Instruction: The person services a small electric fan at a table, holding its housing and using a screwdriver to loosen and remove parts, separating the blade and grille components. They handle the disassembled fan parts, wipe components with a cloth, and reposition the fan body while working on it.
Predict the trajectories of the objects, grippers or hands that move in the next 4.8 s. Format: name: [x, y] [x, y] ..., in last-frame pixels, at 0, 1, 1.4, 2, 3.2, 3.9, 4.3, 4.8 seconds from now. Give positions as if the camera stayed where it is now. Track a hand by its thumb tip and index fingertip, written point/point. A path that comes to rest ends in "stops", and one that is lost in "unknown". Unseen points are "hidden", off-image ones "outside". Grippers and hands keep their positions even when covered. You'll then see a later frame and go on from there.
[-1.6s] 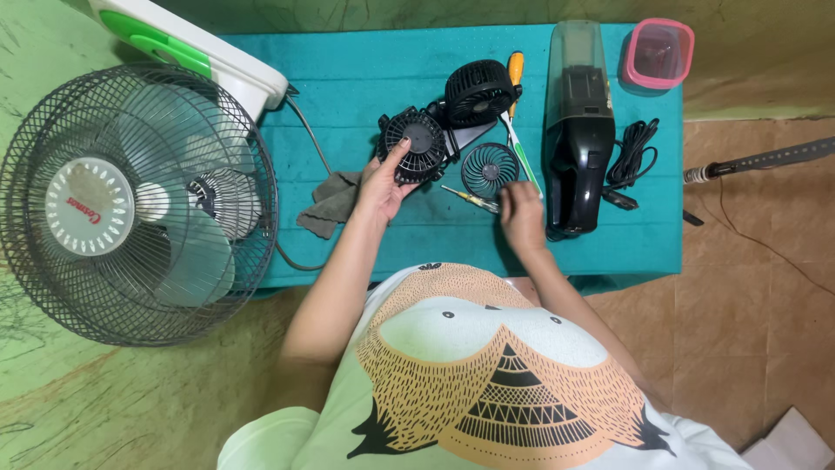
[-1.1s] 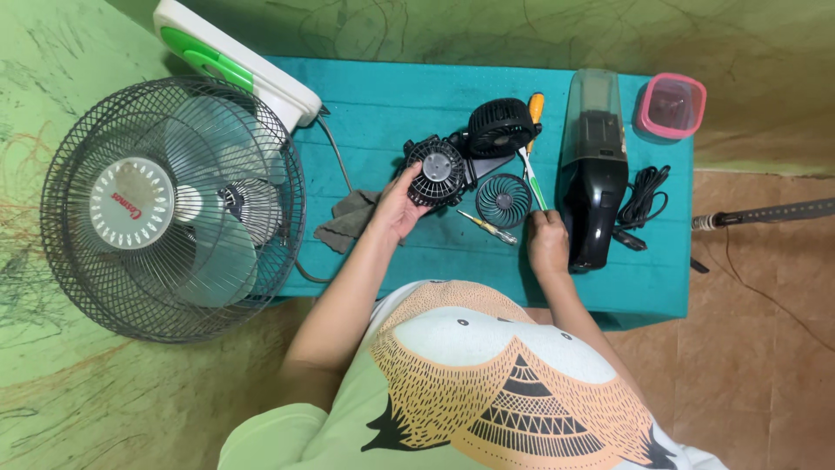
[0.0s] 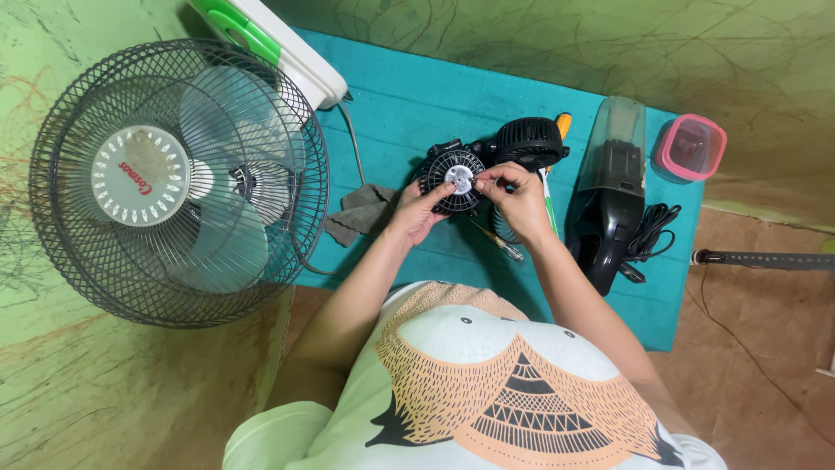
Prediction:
small clear-yellow tester screwdriver: [498, 242] [498, 242] [498, 242] [489, 234] [521, 176] [505, 175] stops
left hand: [450, 187]/[450, 171] [454, 188]/[452, 172] [451, 186]/[451, 171] [445, 182]/[414, 155] [463, 184]/[461, 163] stops
right hand: [477, 186]/[479, 180] [475, 181]/[479, 174] [473, 182]/[477, 176] [501, 249]/[513, 239] [526, 171]/[529, 157] [510, 171]/[513, 157] stops

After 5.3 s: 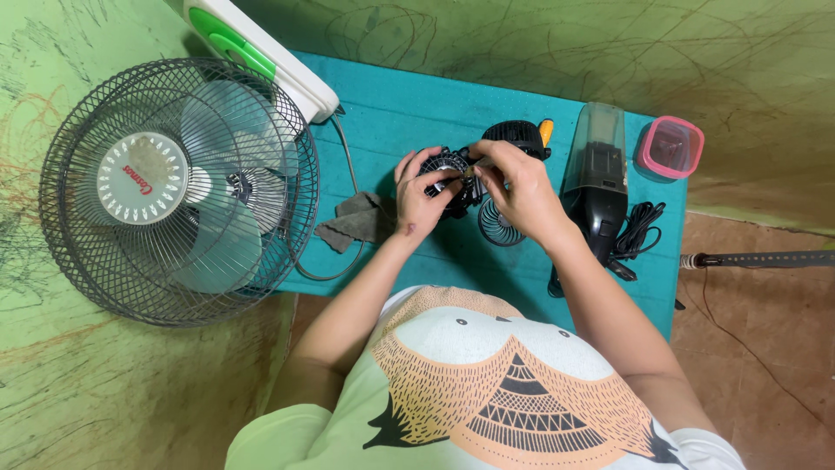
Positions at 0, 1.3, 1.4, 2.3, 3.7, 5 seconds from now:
small clear-yellow tester screwdriver: [475, 168] [475, 159] [475, 160] [483, 169] [497, 189] [500, 178]
left hand: [457, 187]/[456, 173] [460, 178]/[460, 167] [462, 177]/[462, 167] [466, 206]/[450, 148] [464, 209]/[456, 178] [452, 196]/[417, 172]
right hand: [476, 172]/[475, 152] [467, 165]/[481, 153] [473, 168]/[478, 146] [505, 175]/[483, 162] [502, 202]/[505, 187] [512, 186]/[510, 178]

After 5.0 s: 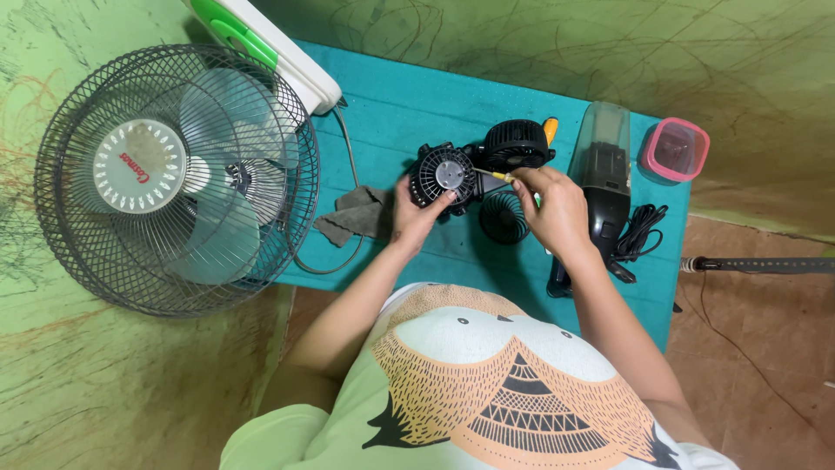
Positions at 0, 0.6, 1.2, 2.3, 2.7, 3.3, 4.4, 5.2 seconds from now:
small black twin-head fan: [480, 164] [466, 175] [464, 169] [462, 173] stops
small clear-yellow tester screwdriver: [502, 176] [486, 193] [482, 179] [477, 173] stops
left hand: [453, 193]/[418, 167] [428, 185]/[413, 143] [441, 166]/[406, 135] [439, 174]/[406, 133] [439, 176]/[405, 132] [436, 176]/[407, 133] stops
right hand: [514, 184]/[512, 176] [496, 205]/[494, 193] [489, 191]/[490, 180] [487, 177]/[489, 175] [494, 188]/[477, 169] [480, 183]/[489, 182] [474, 185]/[489, 178] [477, 182]/[495, 184]

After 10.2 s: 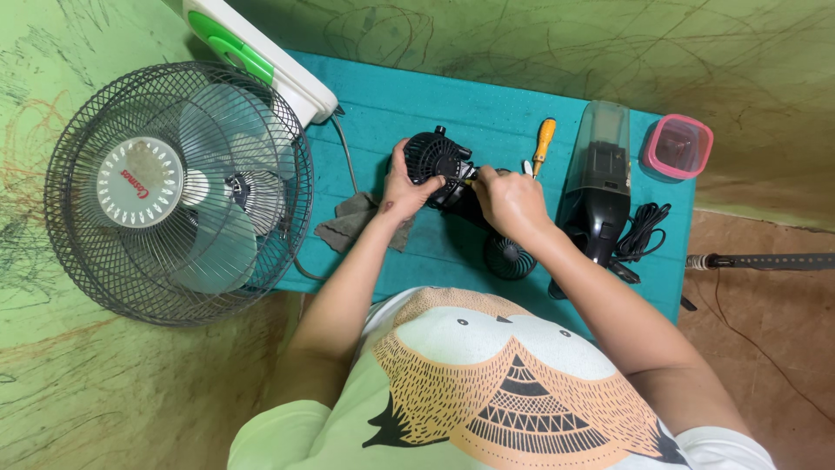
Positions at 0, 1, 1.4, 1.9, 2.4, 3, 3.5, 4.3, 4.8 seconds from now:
small clear-yellow tester screwdriver: [472, 183] [473, 182] [474, 181] [535, 174] [517, 225] [525, 221] stops
left hand: [441, 180]/[410, 137] [442, 179]/[410, 136] [443, 174]/[412, 133] [446, 175]/[403, 134] [425, 196]/[388, 165] [422, 186]/[387, 156] [437, 181]/[426, 157] [422, 183]/[395, 147] [431, 210]/[396, 161]
right hand: [477, 186]/[487, 185] [473, 185]/[484, 186] [476, 178]/[486, 182] [536, 187]/[542, 172] [511, 232]/[516, 217] [511, 224]/[525, 203] [511, 220]/[534, 190] [520, 214]/[536, 175] [541, 224]/[552, 210]

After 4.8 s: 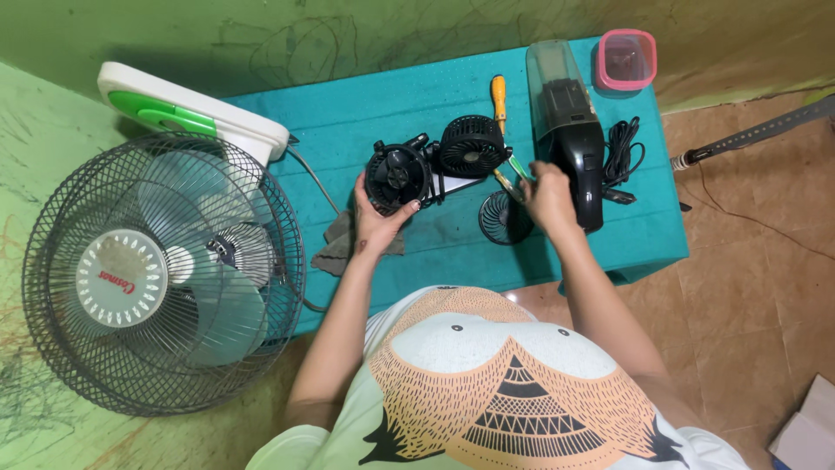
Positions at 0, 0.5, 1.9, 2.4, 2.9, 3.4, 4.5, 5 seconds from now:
small round black fan grille: [505, 217] [506, 213] [438, 199] [447, 186] [452, 191] [448, 192] [450, 183] [442, 172]
gray cloth: [344, 243] [344, 243] [451, 190] [477, 179] [473, 161] [454, 170] [464, 168] [493, 189]
left hand: [415, 205]/[364, 171] [401, 191]/[364, 167] [444, 182]/[434, 166] [431, 175]/[442, 161] [428, 168]/[450, 154] [424, 168]/[444, 153] [425, 169]/[444, 153] [407, 154]/[419, 134]
right hand: [523, 180]/[529, 163] [509, 201]/[509, 169] [484, 181]/[499, 144] [487, 191]/[488, 160] [478, 186]/[478, 151] [461, 208]/[454, 175] [468, 200]/[454, 176] [487, 172]/[494, 148]

